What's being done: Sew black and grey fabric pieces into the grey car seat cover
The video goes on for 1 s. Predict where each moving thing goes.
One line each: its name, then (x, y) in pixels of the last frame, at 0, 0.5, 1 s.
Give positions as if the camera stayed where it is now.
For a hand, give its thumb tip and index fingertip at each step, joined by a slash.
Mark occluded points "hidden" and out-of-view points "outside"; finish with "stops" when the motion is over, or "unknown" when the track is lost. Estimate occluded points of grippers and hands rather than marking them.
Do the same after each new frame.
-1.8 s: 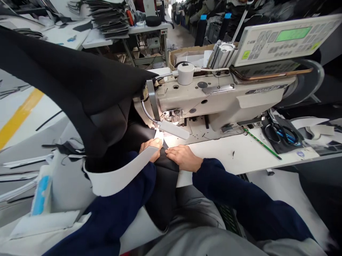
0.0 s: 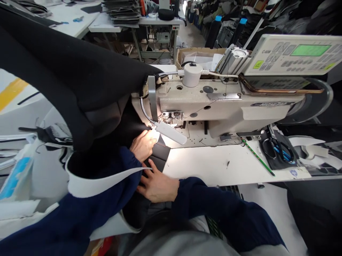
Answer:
grey and black car seat cover: (85, 132) (85, 125) (87, 122)
left hand: (150, 142)/(154, 144) (152, 143)/(157, 142) (155, 137)/(157, 139)
right hand: (140, 191)/(133, 185) (136, 178)/(134, 175) (133, 172)/(132, 171)

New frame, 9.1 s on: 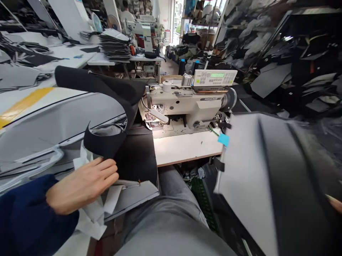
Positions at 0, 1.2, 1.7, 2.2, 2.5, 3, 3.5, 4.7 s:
grey and black car seat cover: (85, 132) (80, 138) (82, 142) (84, 140) (85, 136) (86, 133) (82, 134) (82, 143)

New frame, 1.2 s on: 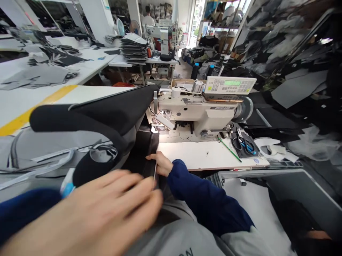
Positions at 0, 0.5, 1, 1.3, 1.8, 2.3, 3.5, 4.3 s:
grey and black car seat cover: (85, 139) (87, 142) (90, 140) (92, 135) (93, 133) (89, 134) (89, 142) (81, 124)
right hand: (147, 158)/(147, 155) (148, 160)/(146, 161) (147, 154)/(148, 151) (149, 157)/(148, 153) (147, 154)/(148, 151) (152, 150)/(151, 152) (153, 156)/(150, 159) (153, 147)/(151, 148)

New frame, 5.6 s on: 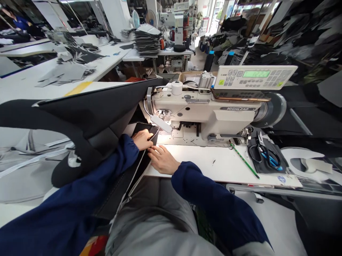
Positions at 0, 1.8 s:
grey and black car seat cover: (83, 132) (93, 133)
left hand: (152, 143)/(153, 141) (153, 155)/(154, 151)
right hand: (150, 164)/(147, 154) (154, 178)/(156, 181)

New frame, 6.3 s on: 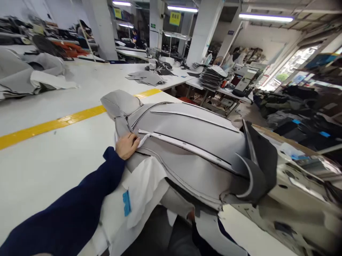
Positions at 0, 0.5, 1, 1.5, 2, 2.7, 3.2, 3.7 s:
grey and black car seat cover: (184, 149) (165, 149) (182, 153) (184, 144) (184, 144) (185, 140) stops

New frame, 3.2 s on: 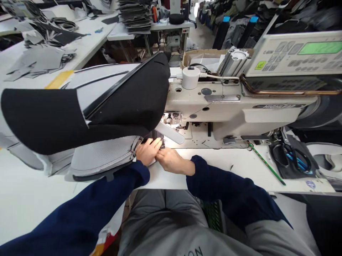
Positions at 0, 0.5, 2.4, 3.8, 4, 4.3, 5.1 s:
grey and black car seat cover: (94, 117) (95, 118) (91, 115) (75, 98) (83, 100) (84, 114) (90, 111)
left hand: (156, 147)/(161, 143) (156, 149)/(158, 143) (169, 164)/(172, 165) unknown
right hand: (158, 158)/(156, 158) (156, 170)/(152, 162) (154, 162)/(151, 152) (153, 161)/(150, 148) (153, 161)/(150, 147) (152, 164)/(151, 150) (145, 167)/(146, 150)

